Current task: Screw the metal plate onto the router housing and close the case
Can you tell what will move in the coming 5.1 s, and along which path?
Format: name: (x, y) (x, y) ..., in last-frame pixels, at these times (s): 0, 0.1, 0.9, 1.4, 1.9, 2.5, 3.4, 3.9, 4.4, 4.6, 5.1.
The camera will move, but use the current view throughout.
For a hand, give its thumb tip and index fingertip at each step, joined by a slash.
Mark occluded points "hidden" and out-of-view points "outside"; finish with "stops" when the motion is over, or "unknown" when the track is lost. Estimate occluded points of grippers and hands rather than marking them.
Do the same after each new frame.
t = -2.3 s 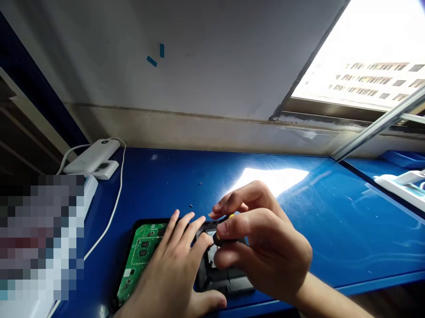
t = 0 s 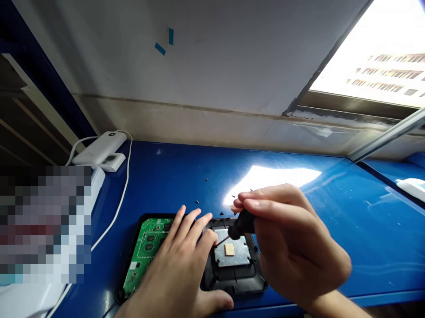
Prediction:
black and yellow screwdriver: (240, 226) (245, 222) (253, 235) (259, 236) (289, 217) (279, 194) (342, 205) (287, 206) (265, 206) stops
square metal plate with yellow pad: (230, 249) (230, 249) (230, 249) (230, 249) (230, 249) (230, 249) (230, 249) (230, 249) (247, 251) (243, 250) (252, 246)
left hand: (224, 303)/(215, 246) (226, 304)/(215, 248) (225, 304)/(216, 246) (220, 298)/(214, 247) (223, 300)/(214, 250) (215, 295)/(211, 249) (231, 236)/(222, 200) (209, 253)/(217, 228) (204, 256)/(218, 233) (208, 257)/(219, 231) (213, 252)/(225, 224)
right hand: (255, 217)/(245, 205) (269, 214)/(249, 194) (271, 232)/(249, 216) (251, 238)/(264, 224) (298, 210)/(336, 195) (288, 188)/(304, 176) (316, 201)/(352, 189) (259, 201)/(253, 198) (237, 281)/(234, 235) (237, 266)/(233, 236) (242, 256)/(240, 224)

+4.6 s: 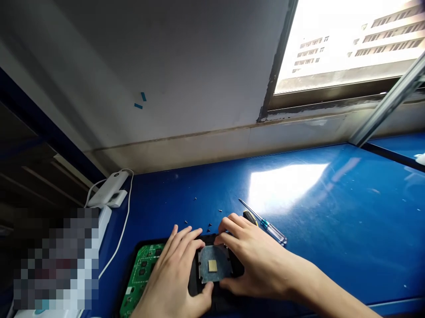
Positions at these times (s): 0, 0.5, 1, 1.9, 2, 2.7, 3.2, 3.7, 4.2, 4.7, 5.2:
square metal plate with yellow pad: (214, 264) (216, 259) (213, 262) (212, 261) (212, 262) (221, 264) (215, 265) (214, 258) (213, 256) (216, 255) (211, 266)
left hand: (197, 277)/(207, 248) (200, 270)/(207, 240) (199, 271)/(204, 245) (200, 266)/(201, 244) (200, 267)/(201, 244) (219, 264)/(217, 237) (220, 275)/(208, 243) (204, 267)/(201, 239) (196, 259)/(200, 234) (203, 254)/(212, 232) (223, 270)/(209, 237)
right hand: (222, 282)/(217, 251) (223, 271)/(216, 239) (217, 282)/(215, 241) (215, 282)/(217, 240) (215, 281)/(218, 241) (219, 317)/(222, 228) (218, 275)/(215, 233) (216, 281)/(217, 233) (216, 285)/(216, 235) (218, 284)/(215, 235) (214, 283)/(213, 227)

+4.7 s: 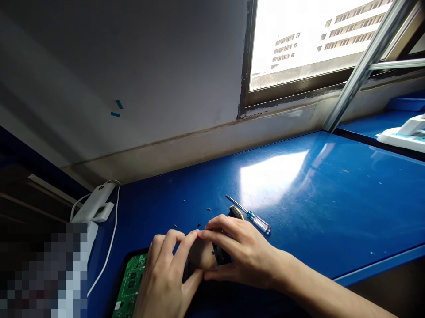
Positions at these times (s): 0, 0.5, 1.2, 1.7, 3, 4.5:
black and yellow screwdriver: (236, 212) (236, 212) (236, 212) (236, 212) (233, 213) (246, 201)
square metal plate with yellow pad: (202, 254) (197, 265) (193, 261) (200, 260) (204, 259) (206, 259)
left hand: (193, 255)/(199, 232) (210, 267)/(196, 238) (189, 269)/(186, 242) (188, 269)/(195, 245) (195, 271)/(198, 249) (202, 278)/(194, 248)
right hand: (203, 282)/(199, 234) (201, 282)/(197, 227) (202, 278)/(199, 233) (207, 282)/(207, 245) (225, 207)/(231, 209) (244, 196)/(255, 176)

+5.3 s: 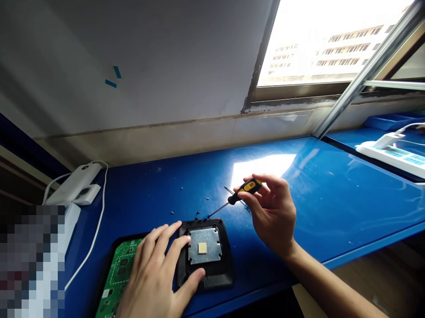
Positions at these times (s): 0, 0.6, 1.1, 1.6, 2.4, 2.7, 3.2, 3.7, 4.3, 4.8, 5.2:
black and yellow screwdriver: (238, 195) (245, 194) (243, 196) (245, 196) stops
small black screw: (208, 217) (217, 226) (215, 232) (216, 232) (215, 231) (215, 231) (215, 230) (215, 229) hidden hidden hidden
left hand: (192, 262)/(188, 239) (192, 261)/(188, 238) (191, 263)/(187, 240) (192, 261)/(188, 239) (191, 262)/(187, 241) (191, 262)/(187, 241) (213, 262)/(209, 234) (217, 264)/(213, 234) (219, 264)/(217, 232) (216, 261)/(217, 232) (215, 259)/(217, 232)
right hand: (241, 193)/(253, 178) (251, 182)/(259, 171) (248, 184)/(255, 173) (250, 185)/(257, 173) (248, 182)/(256, 171) (249, 182)/(256, 172) (248, 184)/(258, 173) (250, 184)/(259, 173) stops

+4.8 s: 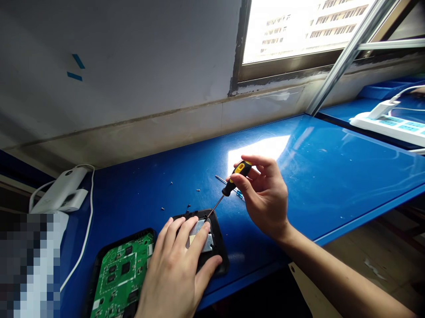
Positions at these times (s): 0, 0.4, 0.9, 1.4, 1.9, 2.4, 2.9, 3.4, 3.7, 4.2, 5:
black and yellow screwdriver: (232, 183) (232, 183) (232, 183) (233, 183) (232, 183) (231, 182) (229, 181) (229, 181) (226, 183) (221, 181) (183, 209)
left hand: (209, 250)/(208, 223) (208, 249)/(208, 223) (207, 249)/(209, 224) (206, 250)/(208, 224) (205, 250)/(208, 223) (204, 250)/(209, 224) (203, 248)/(209, 225) (203, 248)/(209, 225) (202, 246)/(209, 225) (203, 246)/(209, 227) (183, 279)/(184, 217)
right hand: (231, 176)/(243, 161) (232, 175)/(244, 161) (232, 174)/(241, 160) (234, 174)/(243, 160) (233, 173)/(242, 159) (235, 172)/(240, 155) (237, 171)/(239, 153) (237, 172)/(238, 155) (233, 175)/(235, 156) (226, 168)/(223, 154) (187, 222)/(162, 202)

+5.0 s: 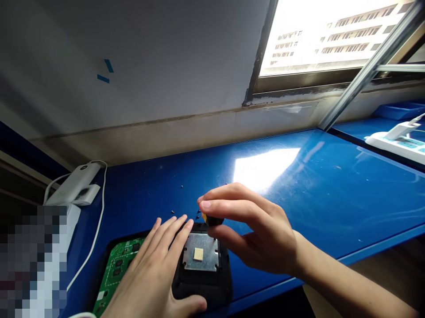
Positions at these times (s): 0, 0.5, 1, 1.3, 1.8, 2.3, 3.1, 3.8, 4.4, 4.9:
black and yellow screwdriver: (212, 217) (217, 203) (220, 201) (222, 199) (222, 197) (223, 196) (225, 200) (227, 199) (225, 205) (224, 199)
left hand: (189, 288)/(195, 222) (200, 285)/(195, 222) (205, 292)/(198, 228) (204, 290)/(203, 232) (206, 291)/(202, 233) (206, 294)/(202, 234) unknown
right hand: (211, 231)/(197, 209) (223, 202)/(216, 183) (229, 202)/(222, 182) (232, 196)/(227, 176) (227, 190)/(225, 174) (229, 192)/(226, 173) (235, 195)/(231, 179) (221, 202)/(229, 182) (222, 211)/(227, 188) (228, 196)/(225, 177)

